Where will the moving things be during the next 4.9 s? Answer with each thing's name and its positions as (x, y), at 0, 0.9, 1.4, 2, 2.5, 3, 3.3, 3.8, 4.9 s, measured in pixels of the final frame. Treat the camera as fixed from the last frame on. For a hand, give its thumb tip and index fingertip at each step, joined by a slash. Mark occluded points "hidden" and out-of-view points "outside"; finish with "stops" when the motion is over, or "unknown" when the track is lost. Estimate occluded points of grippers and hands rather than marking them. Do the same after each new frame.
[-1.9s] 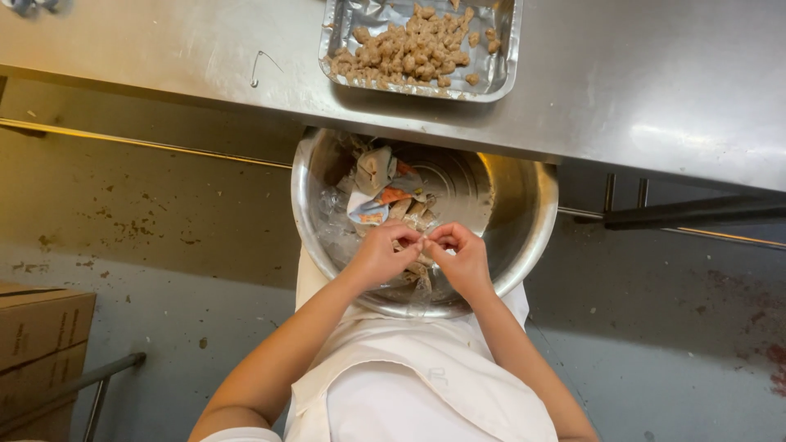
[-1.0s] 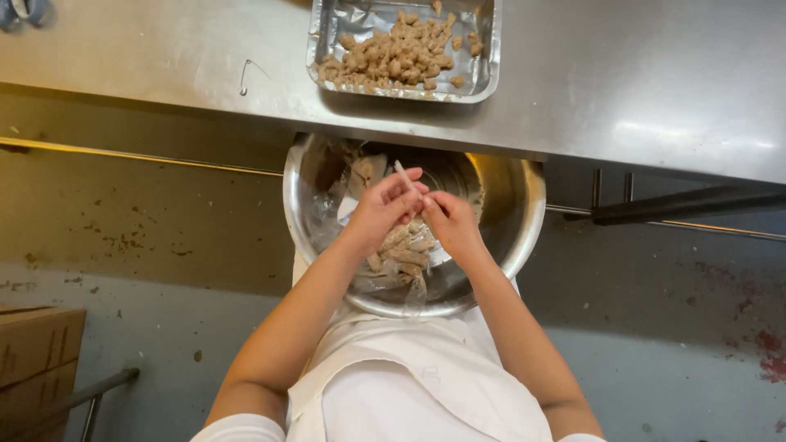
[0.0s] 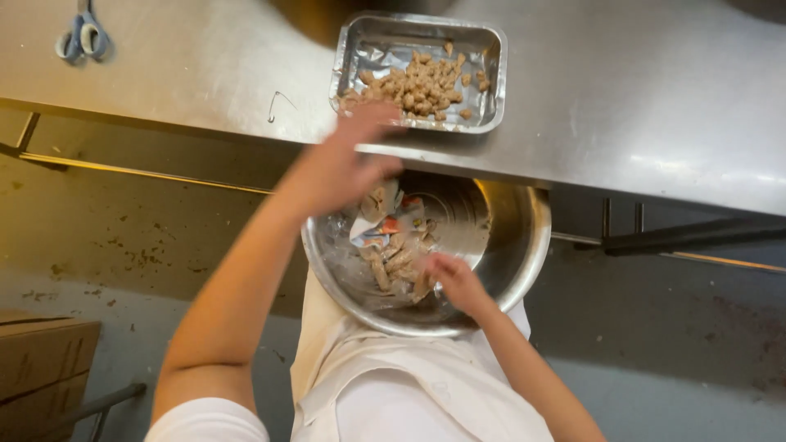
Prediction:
white cloth with orange and blue print: (376, 216) (376, 216) (376, 216) (376, 216) (376, 216) (376, 216) (376, 216) (443, 218) (382, 213)
tan candy stick in clear wrapper: (424, 280) (437, 264) (535, 279) (427, 221) (434, 254) (428, 269) (436, 264) (451, 258) outside
left hand: (398, 167)/(404, 120) (424, 246)/(442, 228) (411, 136)/(429, 136) (440, 245)/(447, 256) (431, 254)/(431, 249) (426, 271)/(430, 263) (433, 260)/(434, 258) (433, 231)/(433, 213) (343, 83)/(330, 11)
right hand: (426, 269)/(422, 268) (435, 242)/(427, 252) (542, 275)/(532, 288) (452, 217)/(447, 218) (437, 252)/(434, 250) (430, 269)/(433, 260) (436, 266)/(429, 264) (454, 237)/(448, 236) (398, 287)/(393, 276)

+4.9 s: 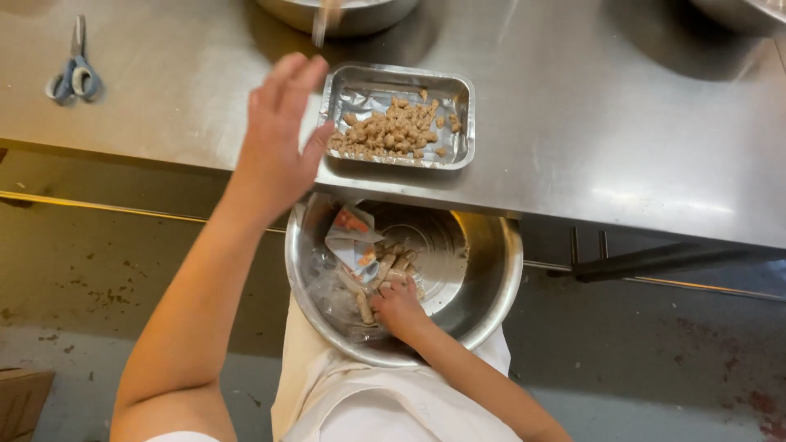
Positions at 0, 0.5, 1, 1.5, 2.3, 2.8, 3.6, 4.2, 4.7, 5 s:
white cloth with orange and blue print: (354, 239) (354, 239) (354, 239) (354, 239) (354, 239) (354, 239) (354, 239) (366, 243) (385, 259) (346, 241)
tan candy stick in clear wrapper: hidden (412, 270) (418, 287) (429, 290) (413, 254) (421, 261) (409, 264) (419, 286) (392, 293) (401, 260)
left hand: (330, 124)/(320, 62) (417, 240)/(426, 239) (353, 204)/(358, 194) (423, 286)/(421, 286) (434, 268)/(439, 278) (419, 264)/(421, 254) (404, 264)/(406, 263) (371, 262)/(368, 258) (375, 260)/(385, 257) (407, 277)/(392, 224)
right hand: (380, 315)/(376, 305) (418, 255)/(414, 242) (418, 270)/(410, 282) (435, 287)/(435, 296) (434, 246)/(427, 246) (421, 261)/(422, 254) (410, 266)/(406, 258) (421, 267)/(411, 269) (396, 294)/(392, 305) (417, 255)/(407, 247)

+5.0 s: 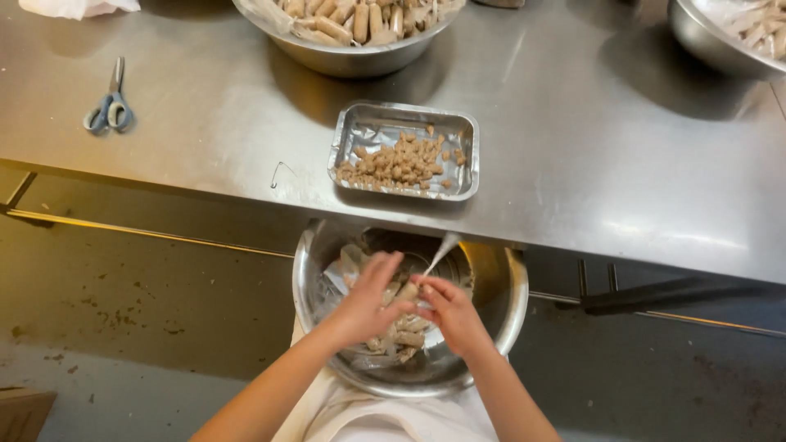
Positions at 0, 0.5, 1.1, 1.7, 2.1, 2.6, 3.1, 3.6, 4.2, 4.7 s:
tan candy stick in clear wrapper: hidden hidden hidden hidden hidden (394, 318) (406, 334) (414, 308) (466, 302) (396, 275)
left hand: (415, 308)/(401, 256) (343, 106)/(377, 86) (422, 215)/(454, 185) (323, 214)/(346, 195) (354, 312)/(349, 311) (390, 286)/(399, 276) (371, 259)/(375, 262) (406, 309)/(402, 305) (328, 203)/(350, 165) (402, 288)/(410, 300)
right hand: (425, 288)/(415, 279) (470, 186)/(487, 173) (471, 192)/(476, 178) (473, 188)/(478, 176) (380, 320)/(369, 310) (394, 286)/(384, 293) (407, 313)/(400, 323) (416, 307)/(413, 318) (466, 301)/(457, 306) (420, 269)/(415, 270)

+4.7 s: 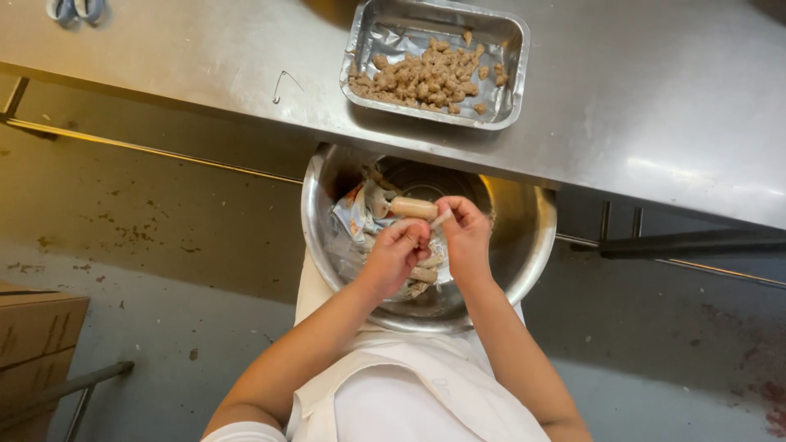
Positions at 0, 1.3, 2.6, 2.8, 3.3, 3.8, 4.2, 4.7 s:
white cloth with orange and blue print: (362, 209) (362, 209) (394, 212) (370, 226) (389, 214) stops
tan candy stick in clear wrapper: (414, 209) (419, 273) (400, 236) (408, 197) (365, 4) hidden hidden hidden
tan candy stick in clear wrapper: hidden hidden hidden hidden hidden (430, 247) (438, 265) (438, 260)
left hand: (419, 223)/(428, 236) (417, 266)/(421, 261) (396, 202)/(401, 198) (352, 177)/(356, 142) (363, 81)/(356, 13) (433, 202)/(443, 213) (388, 181)/(395, 164) (438, 250)/(433, 245)
right hand: (441, 203)/(435, 204) (423, 271)/(423, 265) (405, 235)/(400, 239) (418, 200)/(410, 205) (400, 291)/(402, 290) (436, 230)/(424, 222) (439, 243)/(429, 254) (447, 251)/(443, 259)

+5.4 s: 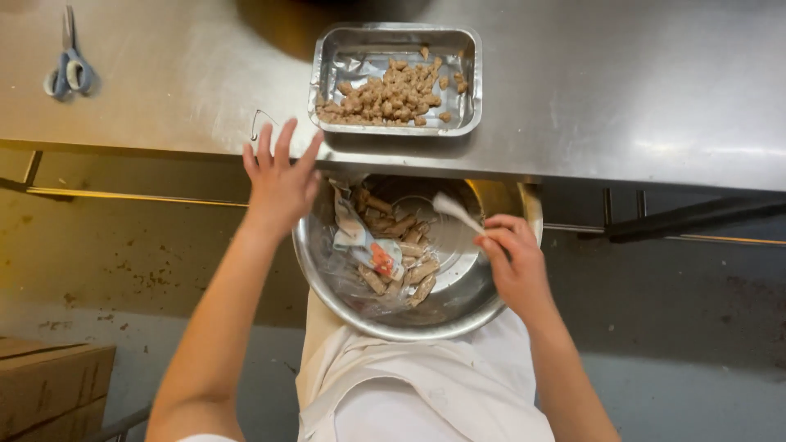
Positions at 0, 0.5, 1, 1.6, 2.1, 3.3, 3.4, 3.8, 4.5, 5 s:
white cloth with orange and blue print: (365, 239) (365, 239) (365, 239) (365, 239) (362, 246) (348, 208) stops
tan candy stick in clear wrapper: (484, 236) (403, 251) (411, 262) (415, 282) (425, 281) hidden hidden hidden hidden hidden
tan candy stick in clear wrapper: hidden hidden hidden hidden hidden hidden hidden (412, 271) (415, 270) (443, 263)
left hand: (313, 174)/(321, 137) (389, 224)/(396, 228) (403, 257)/(407, 255) (411, 281)/(411, 279) (378, 266)/(377, 263) (339, 140)/(333, 84) (381, 213)/(389, 199) (410, 219)/(422, 216) (404, 250)/(423, 238) (434, 268)/(428, 270)
right hand: (487, 238)/(479, 243) (414, 226)/(408, 229) (414, 260)/(412, 257) (418, 286)/(413, 273) (423, 262)/(414, 262) (391, 265)/(394, 253) (400, 262)/(397, 249) (412, 246)/(403, 238) (421, 254)/(416, 271) (447, 268)/(448, 273)

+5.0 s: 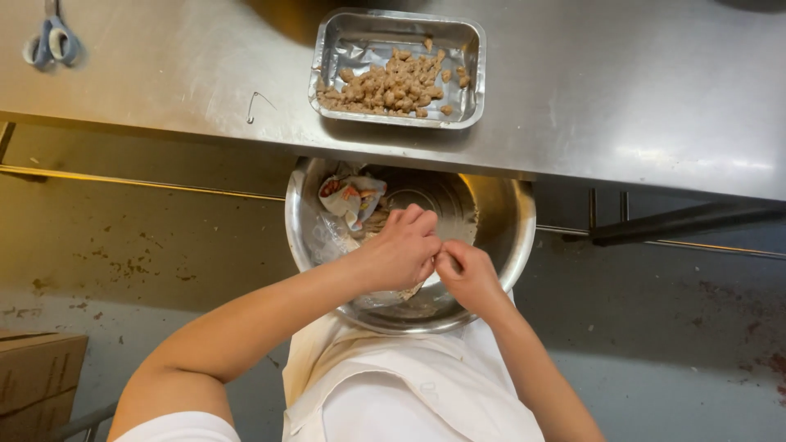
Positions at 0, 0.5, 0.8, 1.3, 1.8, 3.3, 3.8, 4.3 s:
white cloth with orange and blue print: (351, 198) (351, 198) (351, 198) (351, 198) (351, 198) (393, 216) (379, 220) (347, 189)
tan candy stick in clear wrapper: (438, 255) (476, 245) (399, 233) (412, 246) (414, 261) (420, 239) (402, 238) (408, 205)
left hand: (429, 261)/(424, 262) (338, 133)/(351, 93) (395, 227)/(406, 235) (408, 233)/(412, 230) (406, 259)/(403, 259) (417, 246)/(410, 210) (404, 230)/(387, 233) (375, 213)/(350, 171)
right hand: (442, 260)/(442, 266) (476, 237)/(468, 253) (403, 237)/(408, 243) (403, 248)/(406, 242) (416, 256)/(417, 248) (410, 230)/(404, 229) (403, 227)/(393, 230) (416, 188)/(401, 188)

